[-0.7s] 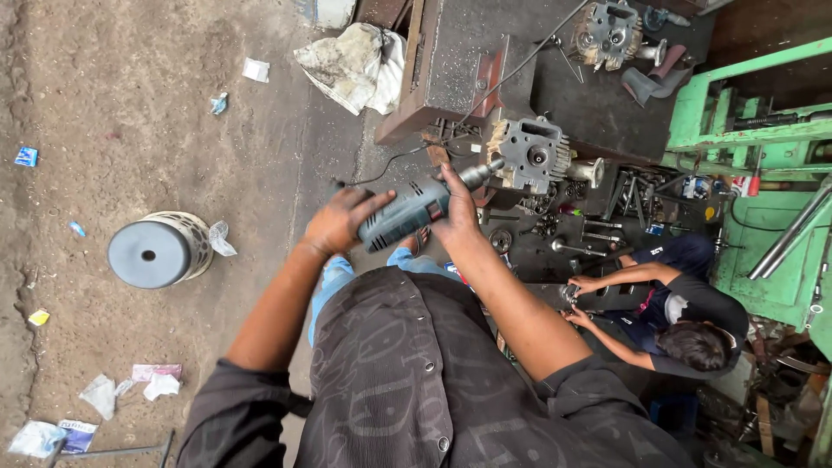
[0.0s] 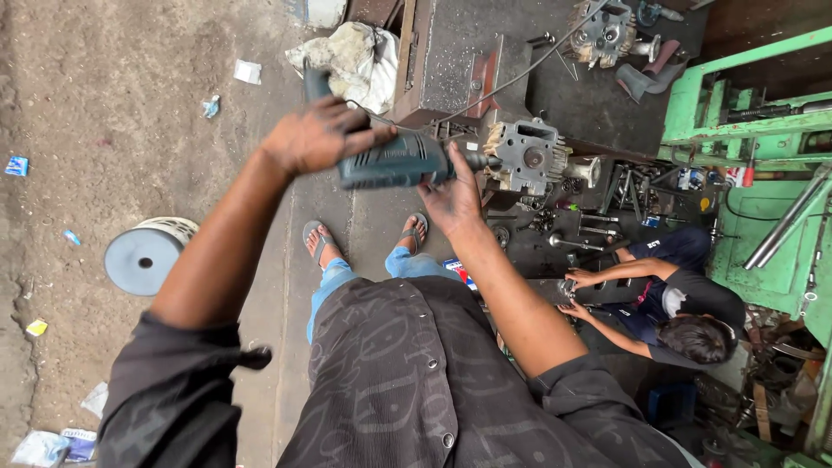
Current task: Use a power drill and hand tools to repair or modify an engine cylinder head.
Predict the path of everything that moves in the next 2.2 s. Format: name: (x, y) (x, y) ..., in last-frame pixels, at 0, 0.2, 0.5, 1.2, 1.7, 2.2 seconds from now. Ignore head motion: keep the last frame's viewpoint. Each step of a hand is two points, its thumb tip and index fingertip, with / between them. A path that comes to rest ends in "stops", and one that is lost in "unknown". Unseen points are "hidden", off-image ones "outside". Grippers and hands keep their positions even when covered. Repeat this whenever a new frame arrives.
dark teal corded power drill: (397, 161) (403, 188) (404, 203) (415, 216) (425, 227) (401, 218)
left hand: (356, 143)/(396, 133) (347, 201)/(390, 157) (363, 238)/(386, 171) (362, 228)/(403, 190) (377, 242)/(413, 210) (352, 223)/(387, 198)
right hand: (455, 147)/(440, 148) (453, 150)/(442, 150) (445, 157)/(431, 159) (457, 174)/(440, 165) (465, 183)/(445, 164) (447, 186)/(439, 167)

